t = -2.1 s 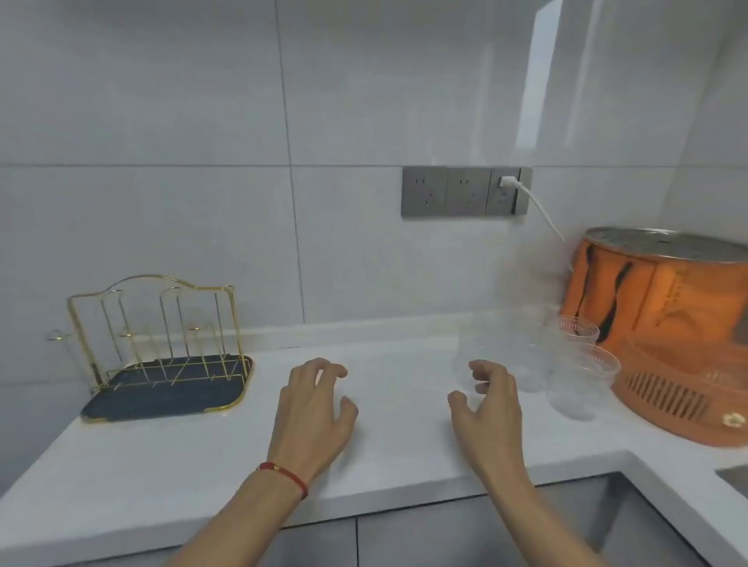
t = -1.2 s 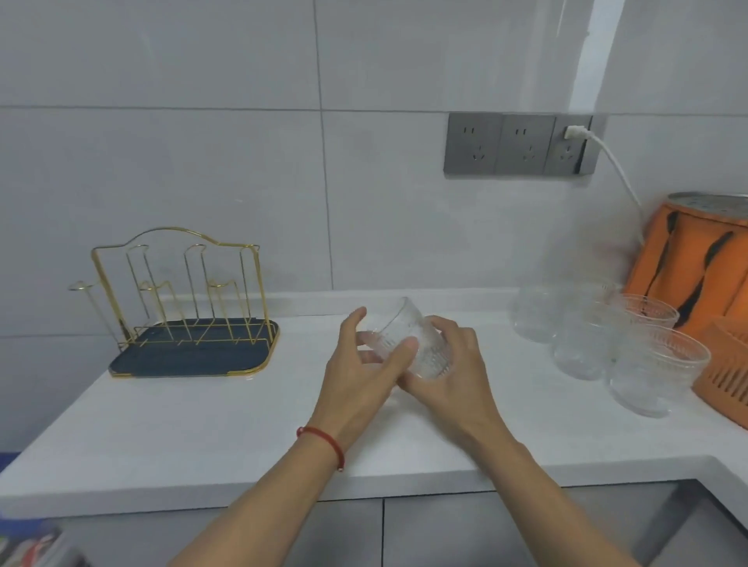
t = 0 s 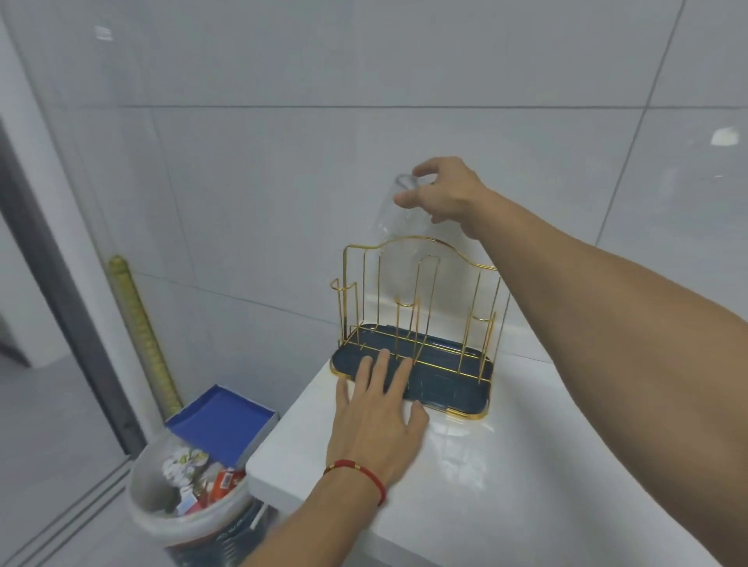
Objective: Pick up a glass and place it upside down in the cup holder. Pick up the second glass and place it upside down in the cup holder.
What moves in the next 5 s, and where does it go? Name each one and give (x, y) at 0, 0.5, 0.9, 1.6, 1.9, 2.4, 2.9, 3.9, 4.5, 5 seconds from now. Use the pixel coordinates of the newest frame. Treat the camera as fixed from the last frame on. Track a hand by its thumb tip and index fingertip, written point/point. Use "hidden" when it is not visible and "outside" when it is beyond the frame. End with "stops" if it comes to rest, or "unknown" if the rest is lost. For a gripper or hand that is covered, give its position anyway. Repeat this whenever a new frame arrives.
clear ribbed glass: (403, 213) (375, 270) stops
clear ribbed glass: outside outside outside outside outside outside outside (473, 205) (427, 261) (430, 287)
left hand: (418, 396)/(407, 352) (418, 399)/(407, 353) (411, 397)/(398, 356) outside/(712, 517) outside outside outside (450, 416)/(440, 374) stops
right hand: (394, 196)/(415, 174) (378, 267)/(365, 241) (408, 213)/(399, 204) outside outside outside outside (482, 165)/(500, 167) (419, 248)/(431, 227) (429, 251)/(432, 237)

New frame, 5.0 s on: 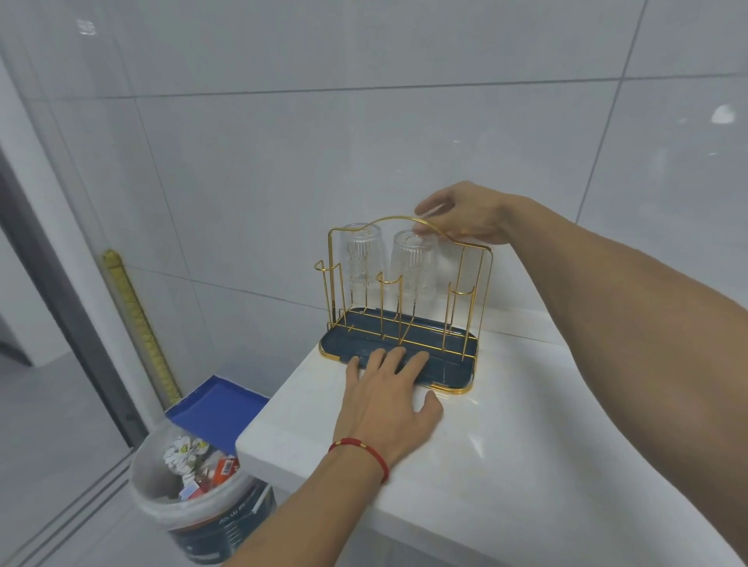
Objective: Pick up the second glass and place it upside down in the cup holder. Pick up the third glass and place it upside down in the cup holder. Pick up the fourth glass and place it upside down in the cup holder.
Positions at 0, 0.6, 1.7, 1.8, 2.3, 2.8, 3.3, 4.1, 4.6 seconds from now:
clear ribbed glass: outside outside outside outside (685, 442) (571, 250) (502, 204) (469, 270) (469, 278)
left hand: (432, 389)/(426, 354) (515, 407)/(508, 392) outside outside (685, 427)/(645, 379) (430, 396)/(428, 359) (435, 403)/(436, 373) (437, 404)/(434, 373) (440, 408)/(434, 371)
right hand: (413, 233)/(417, 220) (687, 390)/(668, 385) outside outside outside/(699, 419) (570, 249)/(603, 201) (497, 169)/(504, 147) (466, 271)/(464, 237) (559, 294)/(542, 278)

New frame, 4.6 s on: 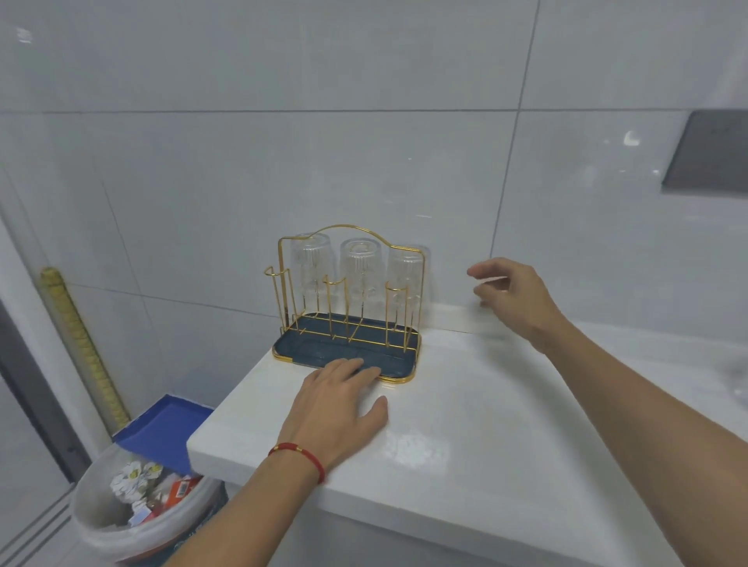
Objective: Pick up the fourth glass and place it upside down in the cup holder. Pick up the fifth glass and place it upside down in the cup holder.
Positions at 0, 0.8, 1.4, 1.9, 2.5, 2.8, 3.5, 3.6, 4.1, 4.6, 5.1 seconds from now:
clear ribbed glass: outside outside outside (625, 373) (498, 321) (376, 242) (298, 298) (295, 302) stops
left hand: (384, 394)/(380, 363) (734, 449)/(717, 400) (732, 443)/(702, 390) (696, 381)/(624, 342) (381, 362)/(386, 373) (366, 386)/(365, 359) (357, 385)/(360, 362) (355, 384)/(360, 362) (360, 387)/(368, 364) (519, 405)/(532, 379) (695, 463)/(701, 402)
right hand: (485, 289)/(470, 276) outside outside (636, 412)/(665, 345) (531, 328)/(554, 292) (379, 246)/(404, 195) (266, 283)/(271, 247) (267, 285)/(271, 255) (334, 297)/(322, 276) (615, 385)/(598, 365) outside

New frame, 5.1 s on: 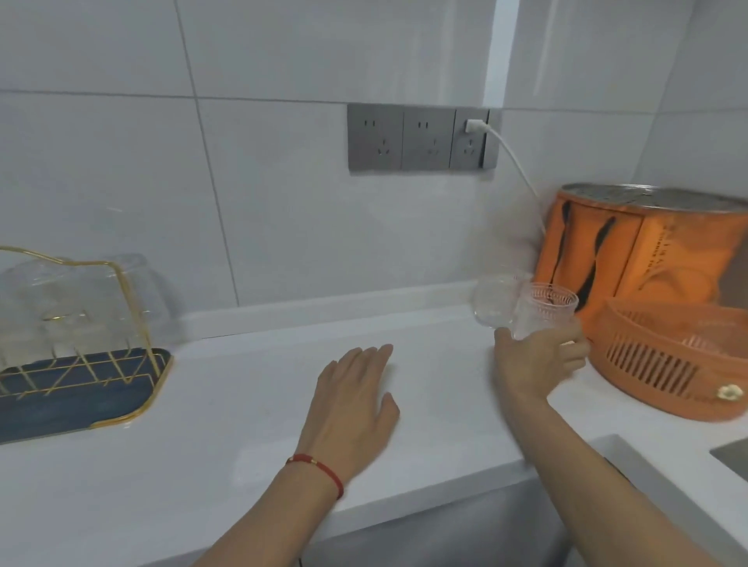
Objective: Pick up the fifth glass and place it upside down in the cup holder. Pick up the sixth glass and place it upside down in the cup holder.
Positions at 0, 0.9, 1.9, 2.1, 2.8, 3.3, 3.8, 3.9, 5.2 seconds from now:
clear ribbed glass: (543, 313) (380, 346) outside outside outside outside stops
clear ribbed glass: (498, 299) (498, 299) (498, 299) (498, 299) (498, 299) (498, 299) (498, 299) (502, 292) (152, 324)
left hand: (384, 392)/(386, 342) (318, 354)/(328, 369) (75, 444)/(77, 409) (82, 448)/(84, 413) (79, 448)/(83, 415) (269, 406)/(273, 358) (388, 378)/(387, 342) (382, 376)/(382, 341) (96, 401)/(101, 385)
right hand: (501, 336)/(570, 328) (366, 382)/(397, 311) outside outside outside (313, 332)/(311, 318) (473, 305)/(526, 297) (474, 304)/(516, 296) (146, 317)/(183, 268)

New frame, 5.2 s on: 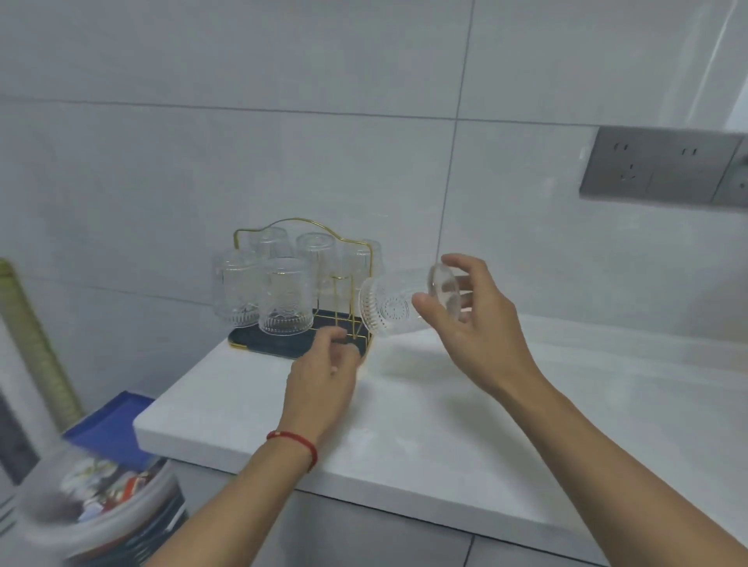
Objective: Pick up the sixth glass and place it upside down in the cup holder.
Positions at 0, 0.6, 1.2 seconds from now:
clear ribbed glass: (409, 299) (338, 283) (333, 301)
left hand: (353, 346)/(352, 335) (368, 385)/(355, 384) (368, 377)/(360, 376)
right hand: (417, 293)/(440, 260) (319, 261)/(337, 232) (334, 276)/(350, 249)

